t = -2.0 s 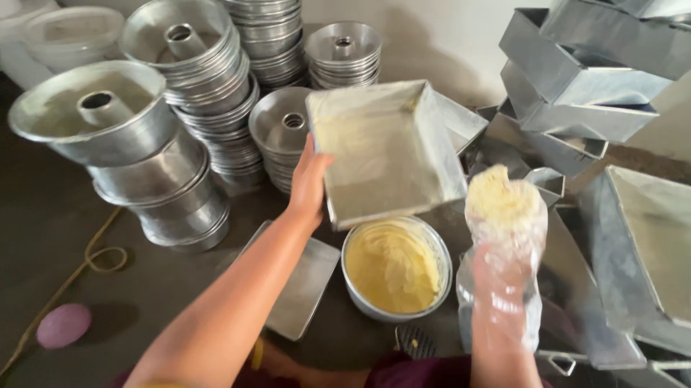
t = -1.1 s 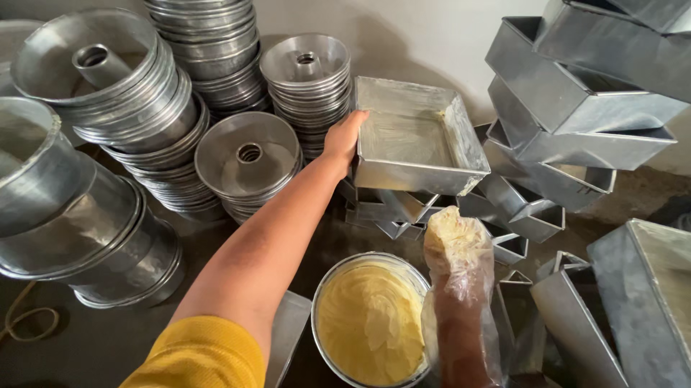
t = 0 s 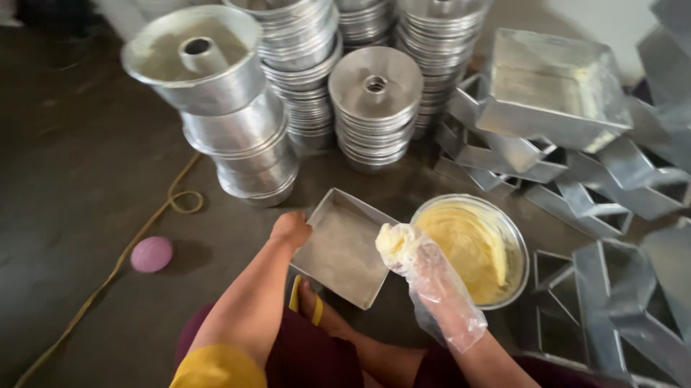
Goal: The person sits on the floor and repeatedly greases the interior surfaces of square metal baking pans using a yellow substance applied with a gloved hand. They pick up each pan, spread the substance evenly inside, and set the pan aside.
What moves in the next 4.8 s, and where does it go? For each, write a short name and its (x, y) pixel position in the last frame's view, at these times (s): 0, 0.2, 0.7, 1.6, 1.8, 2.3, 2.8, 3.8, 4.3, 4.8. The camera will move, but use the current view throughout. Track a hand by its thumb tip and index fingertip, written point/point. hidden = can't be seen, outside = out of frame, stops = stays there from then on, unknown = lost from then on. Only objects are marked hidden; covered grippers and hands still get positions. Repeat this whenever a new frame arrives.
square metal baking pan: (345, 248) (342, 238) (343, 229) (365, 251) (381, 273) (376, 277) (360, 269) (356, 266) (348, 248) (340, 233)
left hand: (313, 223)/(308, 219) (313, 213)/(306, 213) (293, 237)/(276, 209) (315, 270)/(286, 223) (317, 296)/(293, 233) (304, 300)/(287, 237) (294, 296)/(274, 236) (293, 293)/(275, 235) (314, 286)/(278, 232) (311, 260)/(276, 219)
right hand: (399, 255)/(396, 244) (422, 250)/(417, 240) (426, 266)/(430, 264) (443, 251)/(439, 229) (341, 260)/(344, 235) (348, 292)/(342, 256) (357, 261)/(358, 222) (365, 251)/(367, 233) (356, 307)/(361, 308) (396, 273)/(398, 252)

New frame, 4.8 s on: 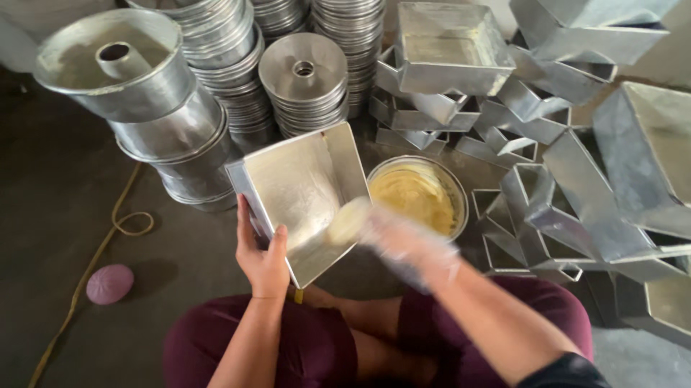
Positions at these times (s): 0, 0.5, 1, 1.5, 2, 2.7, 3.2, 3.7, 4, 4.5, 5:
square metal baking pan: (302, 202) (317, 196) (318, 202) (346, 228) (339, 231) (334, 231) (347, 240) (342, 238) (341, 239) (339, 212) (348, 219)
left hand: (282, 227)/(240, 198) (279, 219)/(248, 190) (278, 224)/(248, 193) (292, 246)/(273, 202) (283, 250)/(263, 205) (275, 249)/(258, 206) (288, 254)/(273, 208) (302, 257)/(272, 208) (312, 262)/(283, 209) (321, 256)/(291, 210) (309, 249)/(282, 202)
right hand: (359, 224)/(357, 208) (424, 194)/(431, 185) (433, 189)/(430, 189) (339, 213)/(342, 190) (329, 237)/(323, 205) (327, 218)/(317, 199) (309, 233)/(305, 216) (382, 193)/(374, 185) (379, 185)/(371, 183) (372, 179)/(365, 177) (411, 155)/(403, 154)

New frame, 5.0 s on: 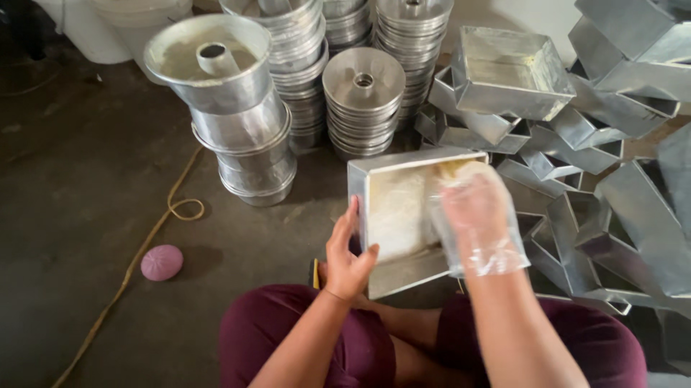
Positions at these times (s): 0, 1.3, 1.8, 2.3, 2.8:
square metal baking pan: (416, 221) (389, 201) (395, 209) (374, 199) (369, 193)
left hand: (374, 245)/(355, 198) (304, 219)/(331, 203) (313, 221)/(322, 191) (310, 223)/(307, 189) (292, 225)/(304, 200)
right hand: (478, 167)/(470, 165) (330, 247)/(327, 234) (346, 223)/(346, 214) (337, 261)/(335, 252) (323, 269)/(321, 254)

